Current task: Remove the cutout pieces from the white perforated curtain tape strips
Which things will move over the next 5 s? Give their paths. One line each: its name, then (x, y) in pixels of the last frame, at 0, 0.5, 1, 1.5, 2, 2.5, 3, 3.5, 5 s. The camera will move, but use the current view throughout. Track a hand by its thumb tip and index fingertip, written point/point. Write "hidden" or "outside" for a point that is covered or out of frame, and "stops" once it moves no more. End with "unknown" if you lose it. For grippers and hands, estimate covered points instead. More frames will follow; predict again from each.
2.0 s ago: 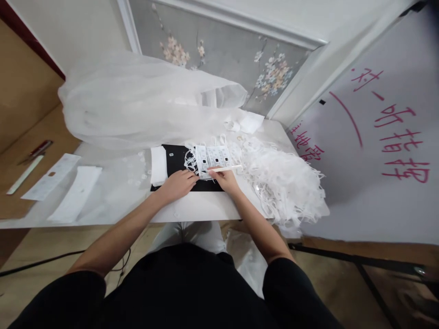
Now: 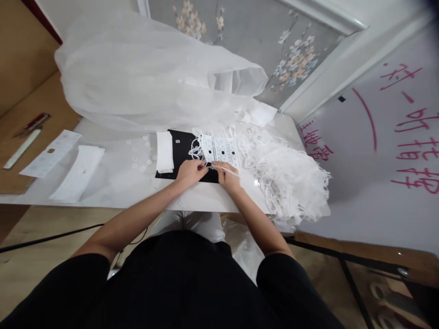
white craft knife: (224, 169) (224, 169) (224, 168) (224, 168) (226, 169) (228, 173) (223, 179) (230, 173) (326, 104)
white perforated tape strip: (209, 150) (228, 159) (244, 167) stops
white perforated tape strip: (221, 150) (221, 150) (221, 150) (221, 150) (221, 150) (221, 150) (221, 150) (220, 154) (299, 109)
tangle of white cutout strings: (197, 148) (210, 151) (210, 150) (210, 149) (210, 149) (210, 149) (210, 149) (210, 149) (214, 154)
left hand: (206, 168)/(204, 172) (200, 168)/(195, 173) (208, 164)/(198, 169) (215, 165)/(203, 169) (210, 171)/(209, 171) (210, 171)/(209, 171) (211, 168)/(209, 168) (217, 166)/(210, 170) (209, 166)/(204, 168)

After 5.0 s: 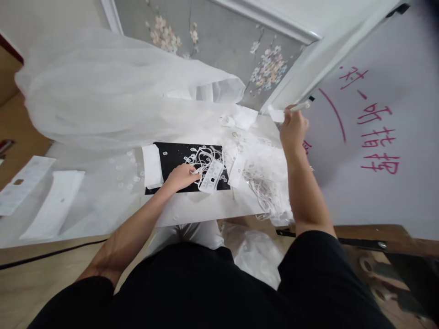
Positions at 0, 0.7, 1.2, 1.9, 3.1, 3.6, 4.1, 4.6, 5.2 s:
white craft knife: (298, 107) (245, 179) (222, 191) (219, 194) hidden hidden (318, 143) (313, 150) (325, 163)
white perforated tape strip: (276, 114) hidden hidden hidden hidden hidden (249, 176) stops
white perforated tape strip: (211, 176) (211, 180) (212, 177) (211, 178) hidden hidden (262, 154) (255, 159) (270, 157)
tangle of white cutout strings: (204, 163) (198, 165) (198, 165) (198, 165) (203, 167) (205, 164) (212, 163) (206, 165) (215, 165)
left hand: (200, 175)/(195, 178) (201, 195)/(196, 194) (197, 195)/(196, 196) (194, 194)/(194, 196) (186, 186)/(187, 187) (178, 165)/(179, 165) (230, 166)/(227, 152) (231, 173)/(226, 177) (200, 167)/(196, 173)
right hand: (286, 118)/(283, 114) (231, 181)/(227, 181) (209, 192)/(204, 193) (205, 196)/(201, 195) unknown

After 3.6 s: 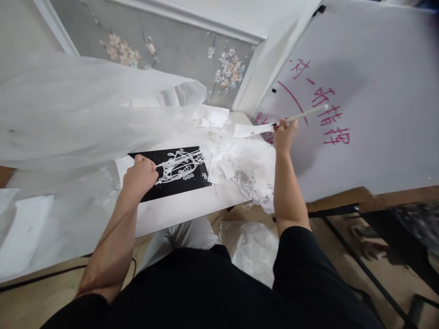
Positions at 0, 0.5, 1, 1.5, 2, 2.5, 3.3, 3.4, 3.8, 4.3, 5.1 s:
white craft knife: hidden (274, 125) (265, 130) (280, 141) (320, 154) (317, 162) (238, 151) (227, 155) (210, 170) (203, 168) (271, 193)
white perforated tape strip: hidden (230, 146) (225, 152) (242, 148) (276, 150) (272, 156) (190, 158) (187, 164) (184, 163) (191, 168) (250, 191)
tangle of white cutout strings: (181, 165) (187, 163) (181, 166) (190, 165) (182, 167) (179, 168) (174, 169) (174, 169) (174, 169) (174, 169) (174, 162)
left hand: (153, 171)/(155, 171) (204, 163)/(200, 150) (207, 169)/(203, 174) (177, 169)/(173, 175) (155, 156)/(149, 157) unknown

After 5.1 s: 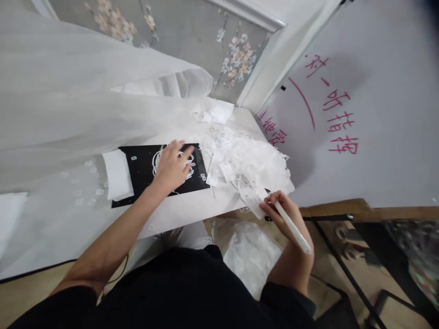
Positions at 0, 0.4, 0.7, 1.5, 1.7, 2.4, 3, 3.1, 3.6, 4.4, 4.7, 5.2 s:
white craft knife: (289, 223) (289, 227) (301, 204) (278, 195) (225, 199) (205, 199) stops
white perforated tape strip: (215, 173) (215, 173) (215, 173) (215, 173) (215, 173) (214, 170) (206, 131) (206, 127) (180, 137) (114, 177) (116, 177) hidden
white perforated tape strip: (228, 172) (228, 183) (235, 181) (227, 162) (200, 145) (195, 139) (184, 139) (183, 138) (181, 137) (119, 175) (121, 175) hidden
white perforated tape strip: (253, 200) (242, 196) (241, 184) (230, 163) (201, 145) (194, 138) (182, 137) (181, 136) (178, 137) (116, 177) (118, 176) hidden
left hand: (190, 162)/(192, 148) (231, 171)/(234, 171) (246, 175)/(245, 172) (229, 161)/(227, 163) (208, 134)/(209, 134) (195, 118)/(196, 127) (179, 107)/(184, 118) (176, 107)/(185, 115) (168, 125)/(170, 124) (112, 188)/(105, 183) (117, 189)/(111, 187) (117, 190)/(104, 181)
right hand: (261, 205)/(272, 205) (255, 203)/(262, 206) (256, 185)/(271, 188) (248, 172)/(254, 174) (224, 189)/(227, 184) (218, 158)/(223, 158) (215, 125)/(215, 123) (207, 120)/(205, 118) (183, 146)/(184, 131) (118, 156)/(120, 154) (109, 163)/(117, 156) (108, 162)/(116, 157)

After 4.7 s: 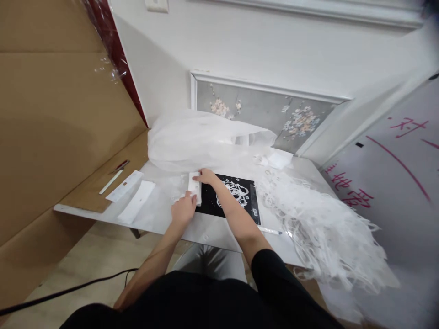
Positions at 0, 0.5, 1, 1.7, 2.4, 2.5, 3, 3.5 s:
stack of white tape strips: (195, 189) (195, 189) (206, 201) (198, 223) stops
left hand: (195, 196)/(189, 194) (194, 196)/(188, 188) (195, 208)/(197, 196) (191, 228)/(187, 208) (191, 224)/(192, 213) stops
right hand: (194, 178)/(198, 175) (196, 177)/(200, 176) (221, 202)/(223, 187) (208, 228)/(210, 209) (279, 193)/(305, 179) (281, 194)/(294, 179) (286, 190)/(284, 173) (265, 179)/(264, 176)

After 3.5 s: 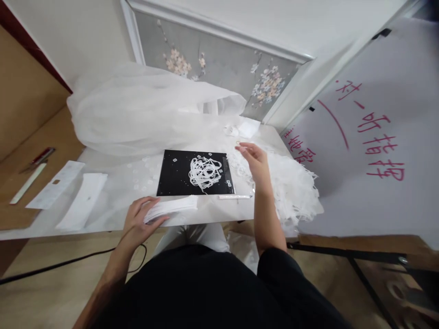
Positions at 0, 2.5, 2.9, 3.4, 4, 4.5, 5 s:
stack of white tape strips: (171, 207) (171, 211) (171, 211) (178, 205) (182, 204) (184, 204) (190, 175)
right hand: (237, 151)/(236, 147) (210, 148)/(210, 135) (201, 205)/(202, 176) (196, 206)/(194, 199) (198, 209)/(198, 186) (202, 208)/(203, 184) (202, 158)/(203, 159)

